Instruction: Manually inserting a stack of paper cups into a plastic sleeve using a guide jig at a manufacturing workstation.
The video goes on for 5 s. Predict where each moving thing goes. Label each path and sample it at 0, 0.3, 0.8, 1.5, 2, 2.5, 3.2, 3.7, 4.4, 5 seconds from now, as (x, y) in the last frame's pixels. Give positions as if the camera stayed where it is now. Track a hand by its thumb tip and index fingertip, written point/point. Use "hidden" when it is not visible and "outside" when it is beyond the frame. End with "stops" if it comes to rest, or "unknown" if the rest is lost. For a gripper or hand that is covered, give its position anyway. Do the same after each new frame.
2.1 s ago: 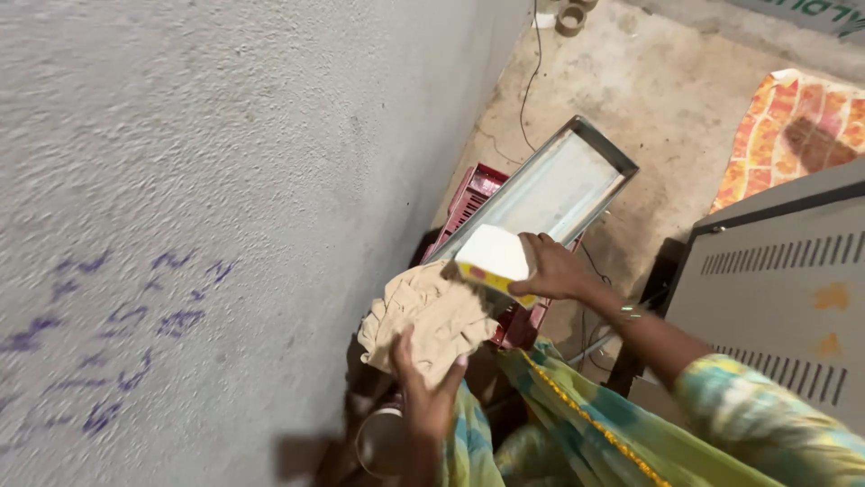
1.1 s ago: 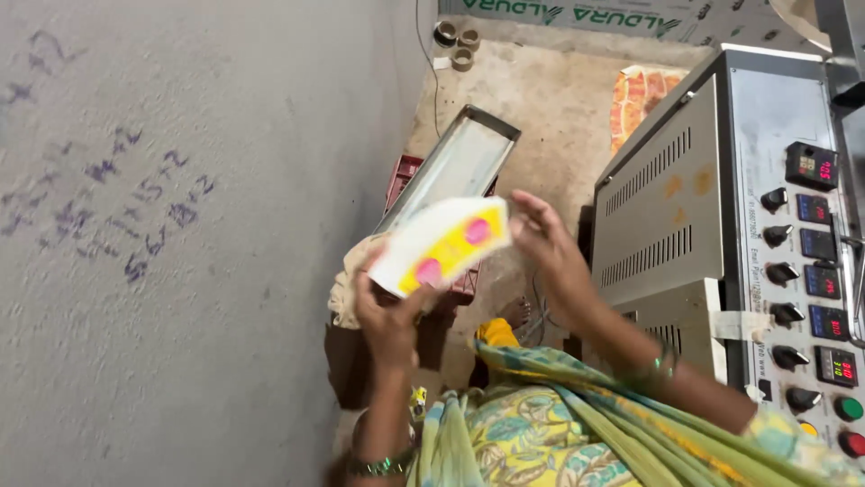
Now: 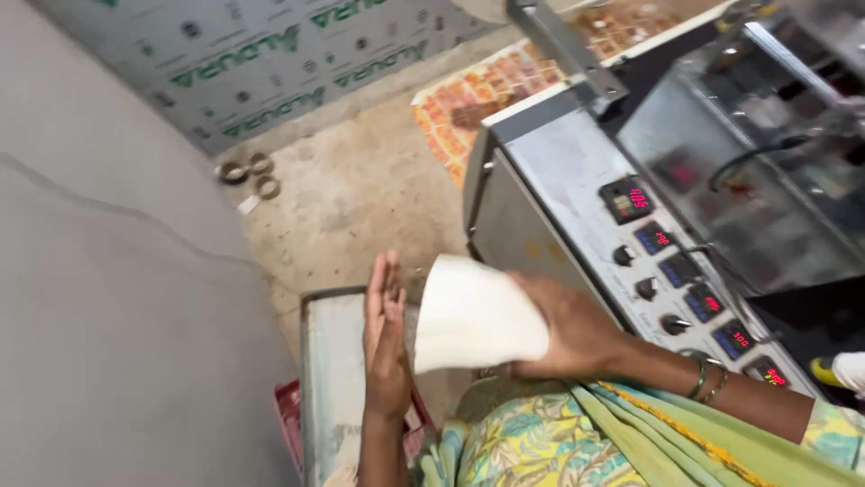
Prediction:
stack of printed paper cup blanks: (476, 317) (548, 197) (576, 210) (559, 145) outside outside outside outside hidden hidden
beige cloth: (341, 476) (341, 476) (341, 476) (341, 476) (341, 476) (341, 476) (341, 476) (341, 476) (341, 476) (383, 410)
left hand: (393, 302)/(380, 255) (537, 283)/(502, 229) (543, 237)/(562, 199) (517, 179)/(544, 134) outside unknown
right hand: (509, 360)/(513, 269) (542, 247)/(574, 194) (568, 253)/(577, 193) (559, 181)/(569, 132) outside outside outside outside (578, 190)/(565, 191) (503, 267)/(485, 266)

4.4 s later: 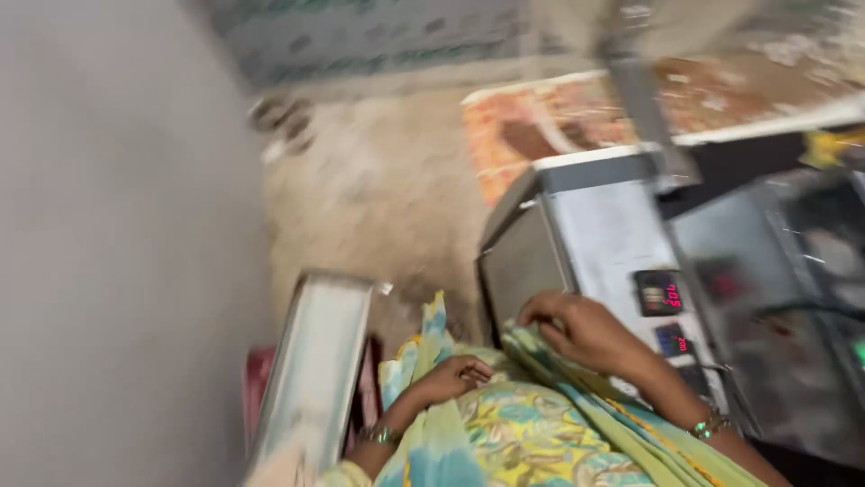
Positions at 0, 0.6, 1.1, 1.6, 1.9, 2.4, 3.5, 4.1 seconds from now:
beige cloth: (284, 467) (230, 476) (217, 455) outside (197, 473) (294, 386) (377, 370) (377, 370)
left hand: (480, 381)/(491, 372) (326, 461)/(306, 456) (322, 398)/(307, 390) outside (243, 458)/(243, 436) (353, 436)/(338, 431) outside/(604, 484) outside
right hand: (543, 330)/(529, 323) (443, 366)/(427, 354) (430, 378)/(416, 366) (426, 375)/(421, 361) (430, 374)/(423, 359) (480, 369)/(471, 351) outside/(517, 484) outside

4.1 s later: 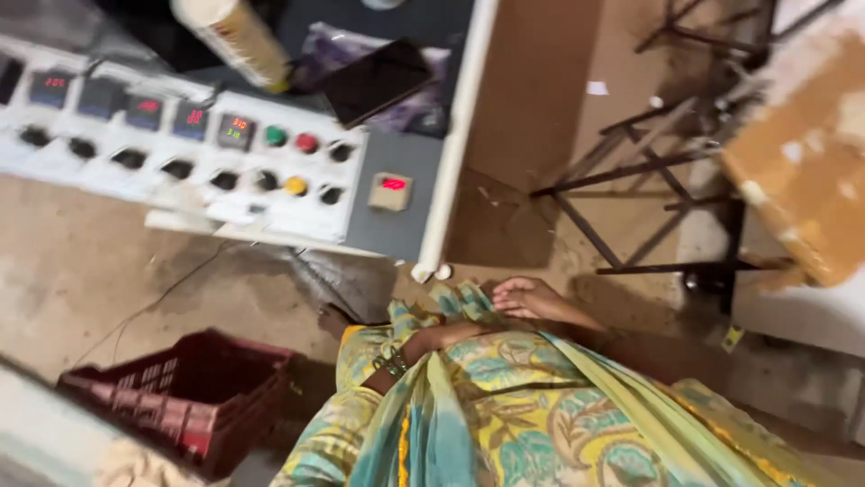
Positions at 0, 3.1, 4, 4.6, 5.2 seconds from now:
single yellow paper cup: hidden hidden (335, 17) outside outside
clear plastic sleeve with purple print: hidden (407, 1) (407, 1) (407, 1) (405, 40)
left hand: (486, 353)/(506, 342) (420, 130)/(409, 133) (377, 57)/(366, 50) (349, 6)/(329, 10) (403, 88)/(392, 95)
right hand: (509, 300)/(500, 297) outside (348, 1)/(340, 6) (361, 2)/outside outside

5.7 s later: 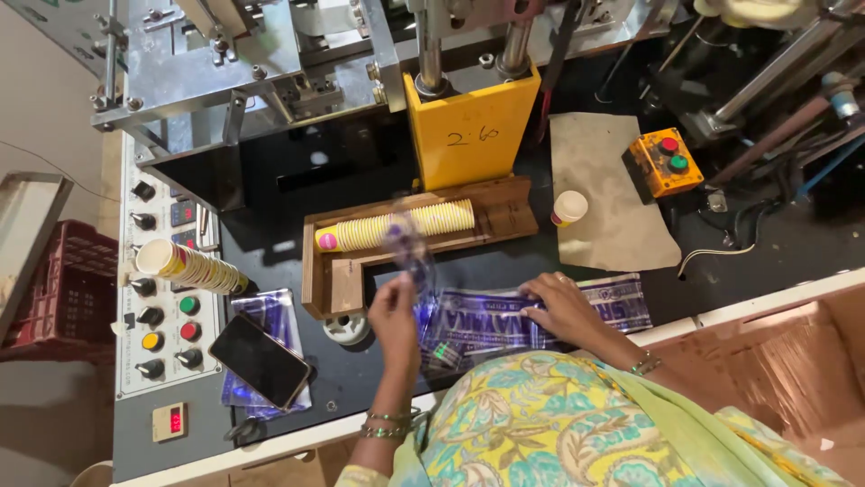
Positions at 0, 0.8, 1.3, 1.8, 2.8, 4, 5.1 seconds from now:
clear plastic sleeve with purple print: (419, 287) (481, 280) (493, 272) (486, 289) (505, 359) (578, 267) (539, 284)
left hand: (408, 282)/(412, 284) (461, 267)/(461, 264) (463, 269)/(464, 263) (427, 263)/(424, 275) (435, 272)/(418, 306) (377, 323)/(374, 323) (391, 279)/(390, 268)
right hand: (524, 314)/(523, 290) (567, 253)/(565, 230) (512, 239)/(504, 235) (539, 223)/(534, 216) (533, 308)/(540, 305) (763, 203)/(751, 217) (689, 250)/(686, 231)

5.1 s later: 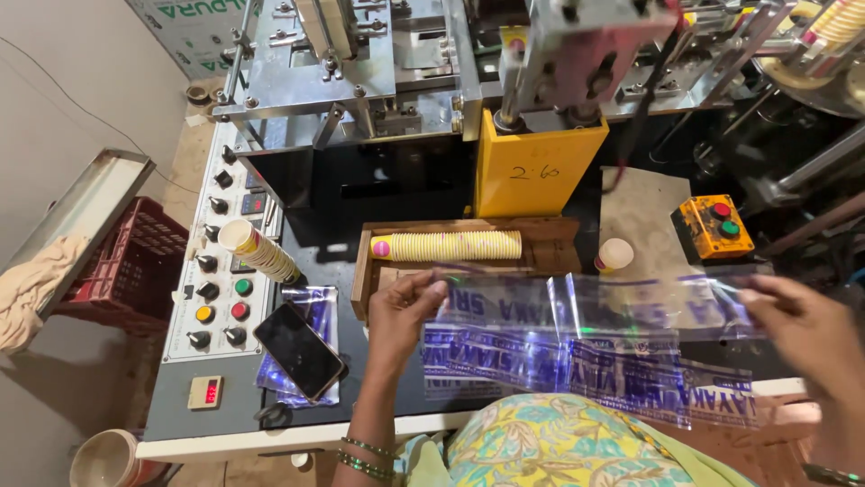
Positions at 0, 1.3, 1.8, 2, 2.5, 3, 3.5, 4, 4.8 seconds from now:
clear plastic sleeve with purple print: (588, 304) (544, 341) (537, 328) (533, 328) (507, 312) (522, 299) (528, 323) (522, 320) (480, 322)
left hand: (443, 284)/(443, 275) (525, 313)/(512, 325) (541, 311)/(505, 324) (529, 310)/(521, 297) (498, 259)/(494, 260) (504, 298)/(491, 251) (526, 288)/(529, 272) (500, 309)/(524, 277) (458, 269)/(456, 275)
right hand: (745, 301)/(743, 283) (541, 293)/(543, 286) (549, 296)/(553, 304) (540, 300)/(552, 305) (517, 320)/(527, 319) (533, 293)/(532, 258) (534, 291)/(544, 292) (531, 301)/(543, 296) (497, 343)/(507, 341)

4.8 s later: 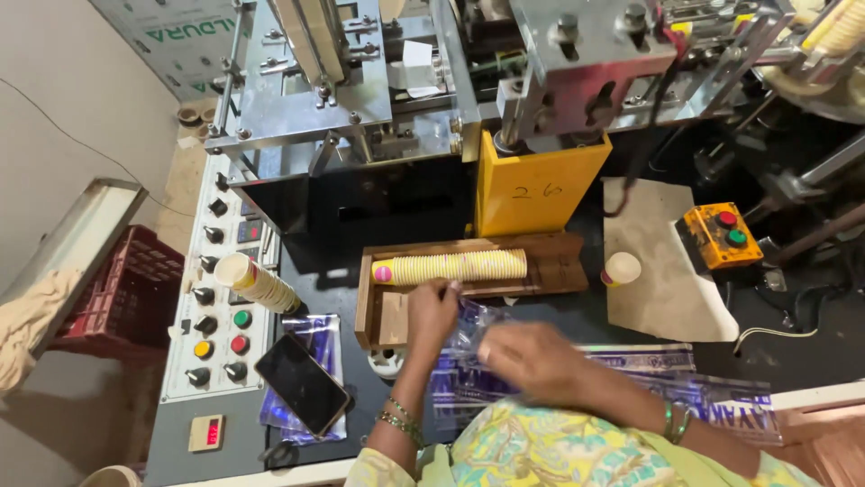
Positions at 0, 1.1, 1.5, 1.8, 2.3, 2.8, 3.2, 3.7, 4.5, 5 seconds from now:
long stack of yellow paper cups: (449, 266) (550, 345) (531, 349) (516, 357) (501, 312) (473, 243) (546, 332) (523, 298) (523, 326) (506, 348)
clear plastic sleeve with purple print: (473, 329) (477, 302) (492, 210) (474, 295) (469, 283) (512, 273) (572, 337) (542, 275) (517, 295) (497, 324)
left hand: (450, 276)/(448, 282) (476, 240)/(480, 227) (479, 200)/(480, 181) (545, 384)/(549, 373) (558, 302)/(556, 294) (646, 425)/(659, 414) (562, 349)/(560, 271) (513, 275)/(512, 243) (512, 279)/(506, 269) (478, 276)/(478, 266)
right hand: (490, 350)/(500, 348) (532, 271)/(507, 192) (502, 299)/(488, 242) (589, 416)/(552, 368) (571, 345)/(567, 279) (520, 296)/(529, 254) (578, 293)/(569, 305) (663, 210)/(654, 233) (548, 239)/(538, 246) (527, 281)/(518, 269)

